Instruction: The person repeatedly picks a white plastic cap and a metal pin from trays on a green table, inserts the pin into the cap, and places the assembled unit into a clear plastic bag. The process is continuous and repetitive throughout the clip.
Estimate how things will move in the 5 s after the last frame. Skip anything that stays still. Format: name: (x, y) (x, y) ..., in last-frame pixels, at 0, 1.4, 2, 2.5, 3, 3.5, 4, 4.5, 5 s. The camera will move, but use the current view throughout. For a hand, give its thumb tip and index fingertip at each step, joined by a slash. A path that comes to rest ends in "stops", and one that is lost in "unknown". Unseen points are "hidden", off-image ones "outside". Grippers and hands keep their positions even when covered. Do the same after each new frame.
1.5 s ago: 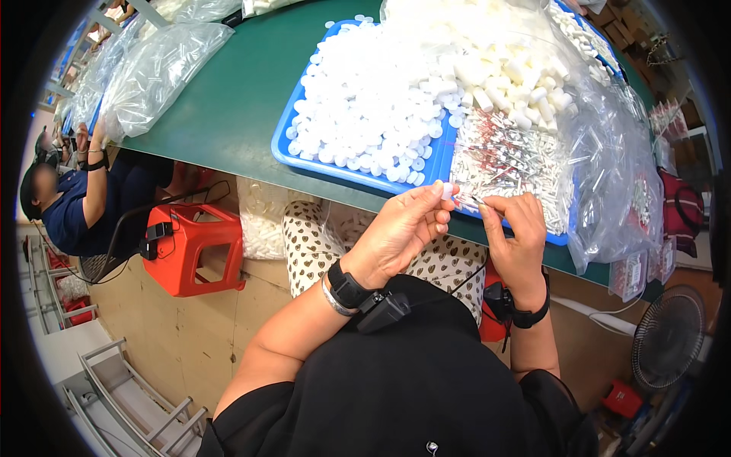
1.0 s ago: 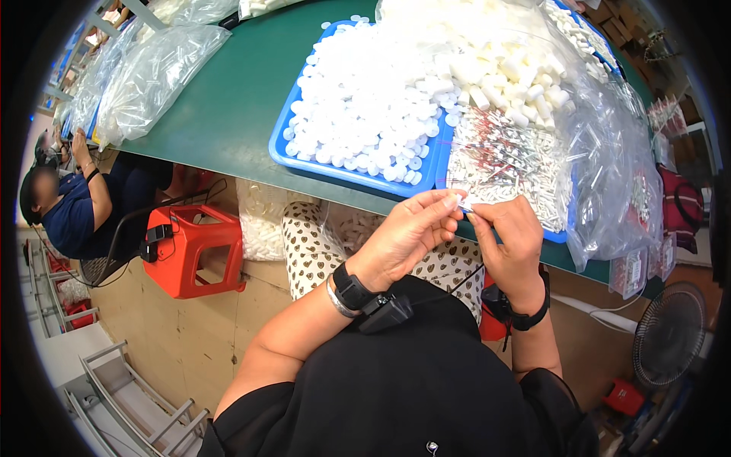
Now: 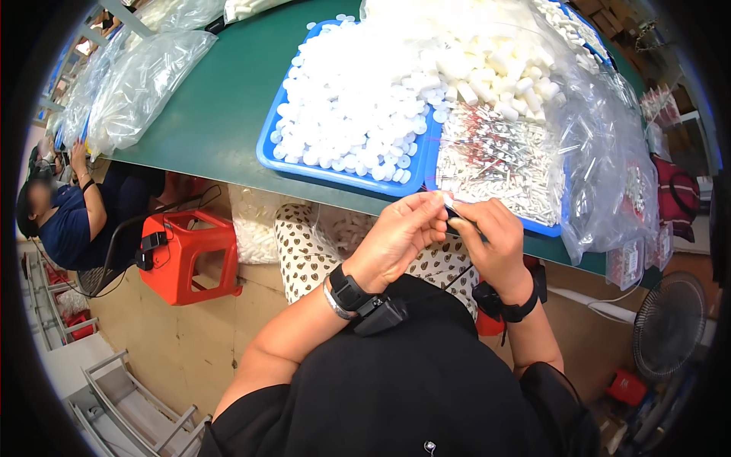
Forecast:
round translucent white cap: (444, 199) (427, 177) (446, 191) (438, 189) (443, 192) (449, 213) (442, 222) (427, 212) (411, 202)
thin wired metal pin: (450, 203) (440, 186) (455, 199) (454, 208) (459, 217) (459, 239) (469, 258) (459, 227) hidden
white foam cylinder: hidden hidden hidden (510, 111) (473, 184) (450, 235) (457, 236) (442, 220) (439, 207)
clear plastic tube: hidden hidden hidden hidden hidden hidden hidden (555, 143) (459, 212)
left hand: (432, 196)/(444, 201) (414, 172)/(427, 166) (437, 189)/(449, 180) (426, 184)/(441, 179) (433, 187)/(451, 183) (442, 207)/(455, 207) (457, 229)/(460, 213) (433, 200)/(452, 212) (429, 195)/(437, 194)
right hand: (466, 213)/(468, 208) (476, 208)/(480, 204) (464, 203)/(455, 213) (514, 114)/(517, 108) (480, 200)/(483, 180) (461, 230)/(452, 225) (528, 169)/(525, 156) (549, 151)/(552, 137) (461, 229)/(464, 203)

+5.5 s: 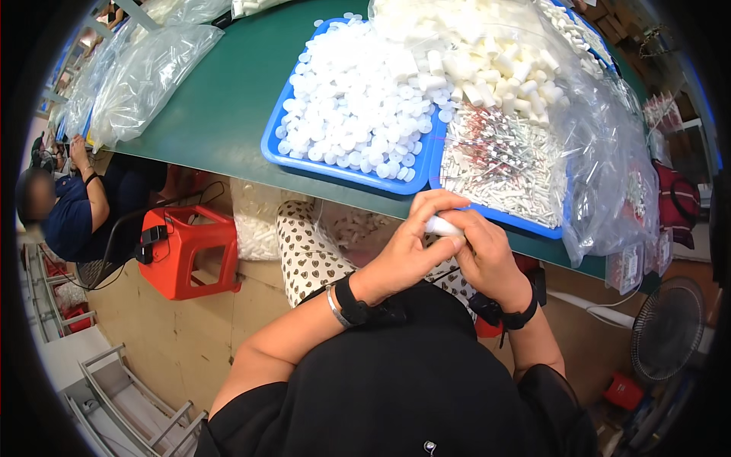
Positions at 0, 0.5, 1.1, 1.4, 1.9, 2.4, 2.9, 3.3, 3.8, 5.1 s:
round translucent white cap: (428, 225) (428, 220) (413, 212) (422, 216) hidden hidden hidden hidden hidden hidden
white foam cylinder: (443, 227) (443, 224) (431, 221) (437, 223) (428, 217) (424, 215) (421, 223) (415, 222) (406, 236) hidden
clear plastic tube: (448, 228) (445, 224) (433, 222) (440, 224) (429, 218) (425, 216) (422, 224) (417, 224) (407, 237) hidden
left hand: (453, 234)/(461, 202) (429, 207)/(452, 190) (411, 192)/(443, 189) (415, 194)/(453, 195) (410, 189)/(444, 191) (401, 191)/(436, 185) (408, 197)/(442, 197) (401, 195)/(439, 198) (388, 214)/(416, 225) (396, 136)/(394, 131)
right hand: (454, 236)/(448, 217) (435, 229)/(443, 208) (422, 228)/(433, 204) (429, 230)/(437, 206) (415, 222)/(426, 204) (415, 223)/(422, 207) (416, 226)/(409, 229) (412, 230)/(410, 228) (393, 244)/(400, 225) (531, 203)/(532, 192)

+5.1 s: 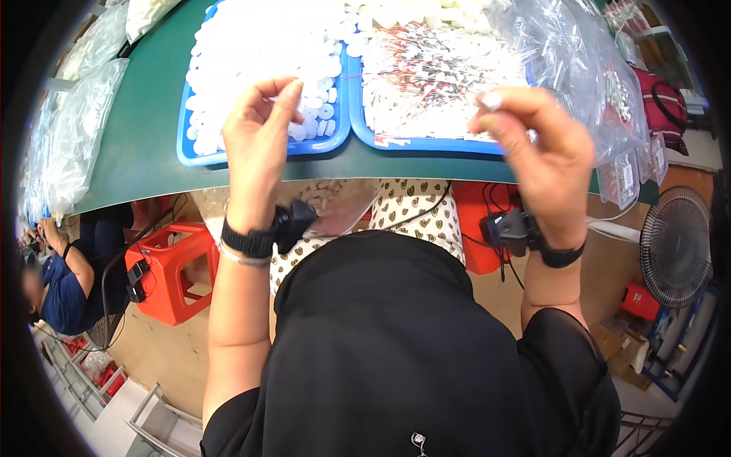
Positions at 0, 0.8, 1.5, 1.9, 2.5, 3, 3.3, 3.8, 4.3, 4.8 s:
round translucent white cap: hidden (354, 165) (357, 166) (376, 171) (375, 162) (368, 157) (355, 145) (354, 141) (347, 141) (340, 148)
thin wired metal pin: (490, 102) (385, 167) (385, 168) (385, 172) (383, 167) (390, 172) (383, 153) (381, 149) (372, 154) (362, 162)
left hand: (300, 91)/(300, 87) (335, 158)/(359, 149) (341, 161)/(359, 149) (363, 171)/(377, 157) (356, 158)/(373, 148) (349, 152)/(367, 142) (337, 142)/(357, 129) (340, 142)/(359, 127) (329, 140)/(352, 127) (320, 144)/(348, 133)
right hand: (480, 122)/(478, 108) (411, 173)/(409, 166) (410, 174)/(411, 167) (402, 175)/(402, 171) (387, 177)/(389, 169) (450, 122)/(454, 120) (436, 147)/(438, 141) (416, 159)/(420, 153) (385, 111)/(387, 123) (387, 16)/(396, 8)

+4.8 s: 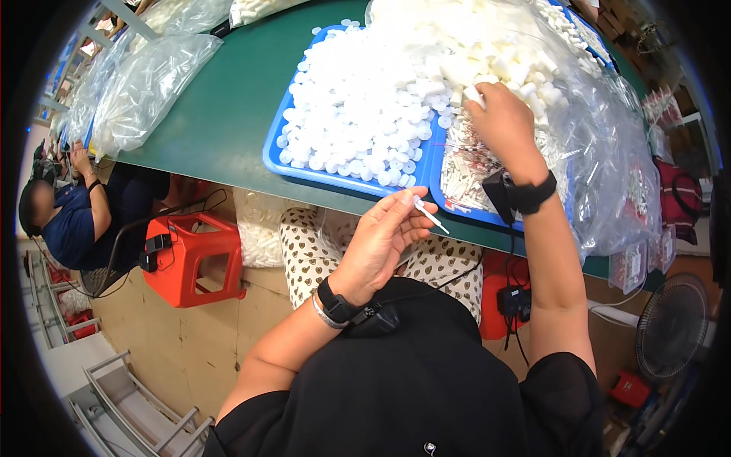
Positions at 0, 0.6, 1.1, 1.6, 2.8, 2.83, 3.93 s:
round translucent white cap: (417, 201) (433, 219) (443, 224) (429, 233) (417, 241) (417, 240) (410, 226)
thin wired metal pin: (432, 217) (439, 243) hidden hidden hidden hidden hidden
white foam cylinder: (473, 95) (450, 235) (450, 241) (447, 248) (431, 242) (430, 241) (423, 229)
clear plastic tube: hidden hidden hidden hidden (435, 242) (435, 242) (425, 230)
left hand: (404, 193)/(424, 190) (424, 213)/(441, 213) (440, 227)/(450, 212) (444, 230)/(451, 222) (441, 251)/(456, 208) (440, 250)/(455, 206) (407, 205)/(434, 192)
right hand: (473, 99)/(481, 93) (455, 226)/(437, 223) (459, 237)/(456, 229) (533, 128)/(545, 129) (432, 248)/(428, 232) (430, 247)/(428, 230) (416, 239)/(421, 218)

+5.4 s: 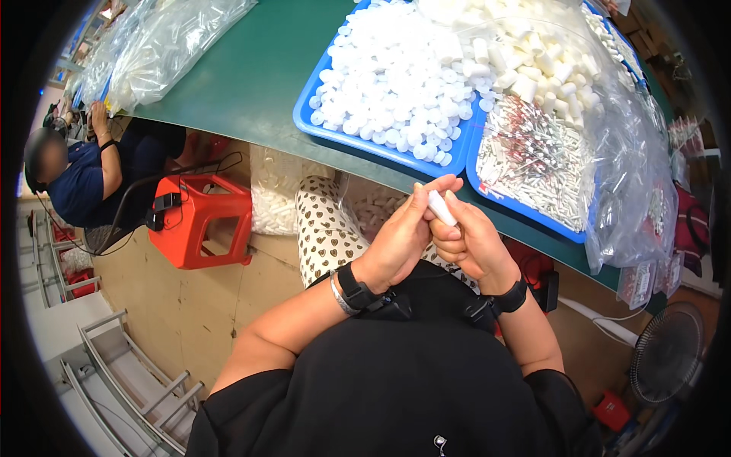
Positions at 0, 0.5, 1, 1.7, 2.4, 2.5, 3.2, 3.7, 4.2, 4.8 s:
round translucent white cap: hidden hidden hidden (460, 176) (458, 189) (466, 196) (461, 187) (454, 185) (449, 168) (462, 178)
thin wired metal pin: hidden hidden hidden (487, 189) (479, 200) (478, 203) (474, 202) (473, 202) (467, 181) (479, 194)
left hand: (416, 182)/(453, 180) (374, 150)/(384, 140) (447, 126)/(449, 105) (451, 174)/(467, 162) (455, 184)/(465, 176) (459, 191)/(471, 182) (450, 183)/(465, 181) (444, 175)/(458, 172) (438, 162)/(452, 156) (454, 173)/(466, 164)
right hand: (449, 196)/(431, 215) (458, 204)/(462, 187) (506, 139)/(502, 128) (500, 198)/(505, 193) (492, 213)/(497, 205) (488, 212)/(493, 206) (490, 192)/(487, 193) (500, 168)/(502, 168) (496, 203)/(501, 200) (512, 159)/(503, 159)

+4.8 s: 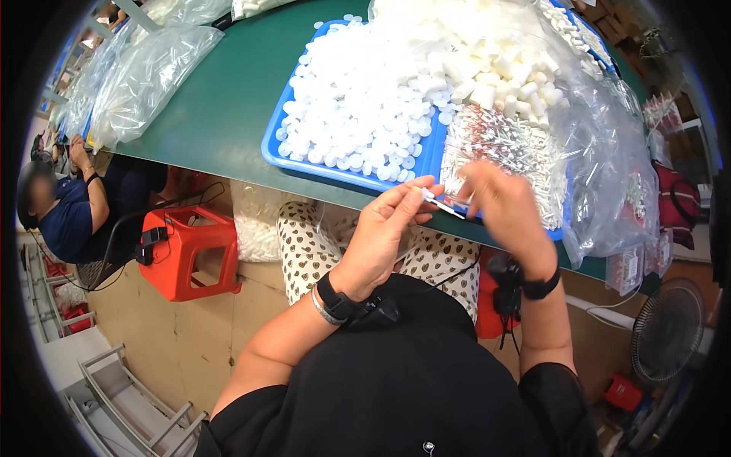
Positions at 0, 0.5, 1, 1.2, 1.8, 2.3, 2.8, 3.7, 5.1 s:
round translucent white cap: (426, 193) (416, 196) (436, 193) (440, 205) (416, 204) (415, 207) (414, 210) (419, 215) (412, 210)
thin wired metal pin: (444, 207) (433, 213) (455, 213) (462, 219) (441, 240) (455, 221) hidden hidden hidden
white foam cylinder: hidden (498, 89) (450, 214) (452, 216) (429, 220) (438, 217) (441, 213) (433, 219) (425, 217)
clear plastic tube: hidden hidden hidden hidden hidden (577, 185) (462, 219) (437, 222) (427, 219)
left hand: (416, 190)/(430, 179) (403, 187)/(423, 187) (422, 191)/(438, 185) (434, 207)/(445, 197) (428, 214)/(432, 191) (430, 196)/(448, 205) (436, 207)/(443, 203) (419, 199)/(450, 188) (412, 192)/(438, 181)
right hand: (475, 169)/(466, 170) (504, 104)/(498, 94) (448, 223)/(459, 213) (449, 225)/(460, 215) (531, 198)/(536, 194) (569, 192)/(578, 193) (454, 231)/(463, 210) (430, 230)/(436, 210) (418, 227)/(424, 206)

